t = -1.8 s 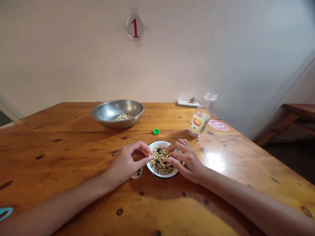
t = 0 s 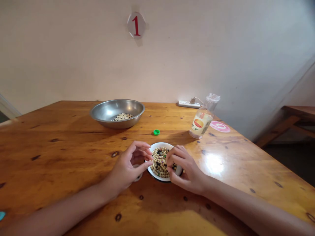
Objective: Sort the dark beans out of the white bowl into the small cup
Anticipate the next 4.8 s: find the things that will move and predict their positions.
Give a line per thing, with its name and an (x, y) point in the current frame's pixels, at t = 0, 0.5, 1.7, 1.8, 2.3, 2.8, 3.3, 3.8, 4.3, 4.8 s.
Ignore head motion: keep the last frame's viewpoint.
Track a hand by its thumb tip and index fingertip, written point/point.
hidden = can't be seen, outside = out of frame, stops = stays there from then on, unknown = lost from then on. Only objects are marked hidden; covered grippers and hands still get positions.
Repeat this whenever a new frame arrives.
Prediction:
dark bean: hidden hidden hidden hidden (151, 159) (142, 145) (137, 174) hidden hidden hidden
left hand: (152, 161)/(148, 150) (153, 164)/(150, 154) (152, 162)/(151, 161) (151, 161)/(150, 161) (148, 158)/(147, 158) (142, 145)/(139, 144) (137, 172)/(136, 180) (138, 175)/(135, 182) (150, 162)/(148, 163) (151, 153)/(147, 154)
right hand: (169, 168)/(171, 171) (167, 171)/(168, 173) (166, 166)/(158, 167) (166, 166)/(161, 168) (166, 165)/(160, 163) (170, 158)/(169, 164) (168, 159)/(166, 164) (168, 160)/(166, 164) (168, 159)/(168, 164) (169, 163)/(170, 169)

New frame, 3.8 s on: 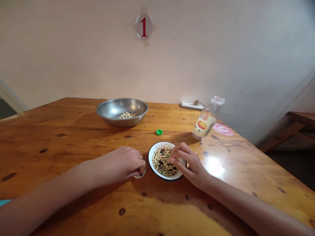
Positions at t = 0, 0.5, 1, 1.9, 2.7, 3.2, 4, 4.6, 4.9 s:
left hand: (141, 171)/(138, 178) (155, 159)/(152, 160) (156, 151)/(151, 152) (156, 152)/(149, 153) (155, 153)/(148, 152) (156, 155)/(147, 151) (156, 156)/(148, 149) (155, 156)/(153, 156) (156, 158)/(155, 157)
right hand: (172, 158)/(170, 163) (172, 158)/(171, 162) (172, 161)/(173, 167) (170, 163)/(172, 169) (171, 163)/(172, 169) (170, 162)/(172, 169) (170, 164)/(170, 170) (168, 163)/(167, 167) (168, 163)/(168, 167)

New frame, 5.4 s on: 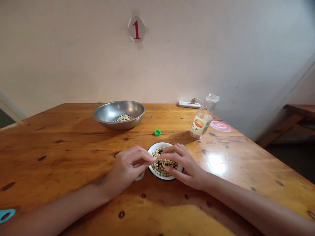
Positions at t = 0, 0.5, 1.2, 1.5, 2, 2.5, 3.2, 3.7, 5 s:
dark bean: hidden (154, 160) (154, 159) (151, 159) (140, 173) hidden hidden hidden hidden
left hand: (153, 162)/(155, 164) (149, 161)/(152, 164) (150, 162)/(153, 164) (149, 161)/(150, 162) (140, 174)/(139, 174) (143, 168)/(143, 169) (151, 155)/(146, 153) (151, 158)/(153, 155) (151, 159)/(153, 156)
right hand: (166, 166)/(159, 161) (167, 163)/(163, 162) (166, 166)/(163, 166) (166, 163)/(168, 168) stops

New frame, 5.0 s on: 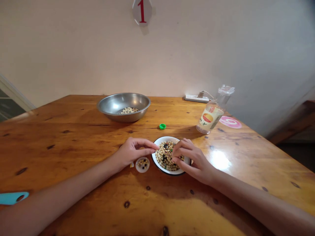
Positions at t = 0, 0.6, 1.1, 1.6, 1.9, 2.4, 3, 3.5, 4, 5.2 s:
dark bean: hidden hidden hidden hidden hidden (162, 155) (147, 149) hidden hidden hidden
left hand: (156, 153)/(158, 150) (157, 151)/(163, 152) (161, 155)/(162, 154) (167, 158)/(164, 148) (158, 147)/(155, 140) (160, 155)/(160, 149) (148, 150)/(148, 151) (144, 167)/(143, 174) (143, 166)/(144, 172) (157, 155)/(155, 155)
right hand: (173, 158)/(175, 163) (172, 158)/(172, 163) (171, 159)/(169, 162) (169, 161)/(169, 158) (175, 151)/(175, 152) (171, 159)/(170, 160) (172, 156)/(173, 161) (172, 157)/(173, 160) (172, 157)/(172, 160) (175, 156)/(178, 162)

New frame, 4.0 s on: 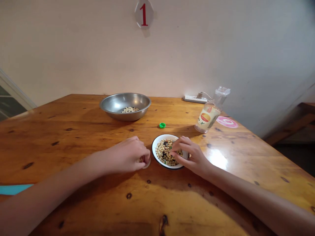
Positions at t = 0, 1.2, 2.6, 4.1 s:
left hand: (144, 161)/(145, 167) (158, 151)/(156, 151) (164, 156)/(163, 158) (162, 152)/(158, 147)

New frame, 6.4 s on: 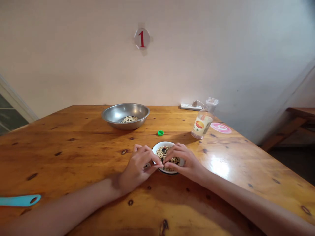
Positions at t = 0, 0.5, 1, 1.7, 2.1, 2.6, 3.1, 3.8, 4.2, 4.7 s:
dark bean: (163, 165) (157, 158) (155, 154) (147, 169) hidden hidden hidden hidden hidden hidden
left hand: (161, 163)/(159, 165) (157, 159)/(153, 158) (158, 155)/(153, 153) (144, 168)/(148, 172) (145, 166)/(148, 169) (147, 165)/(148, 168) (147, 164)/(147, 167) (146, 165)/(145, 172) stops
right hand: (164, 164)/(165, 164) (167, 157)/(165, 155) (168, 156)/(169, 159) (170, 153)/(172, 158) (170, 154)/(172, 159) stops

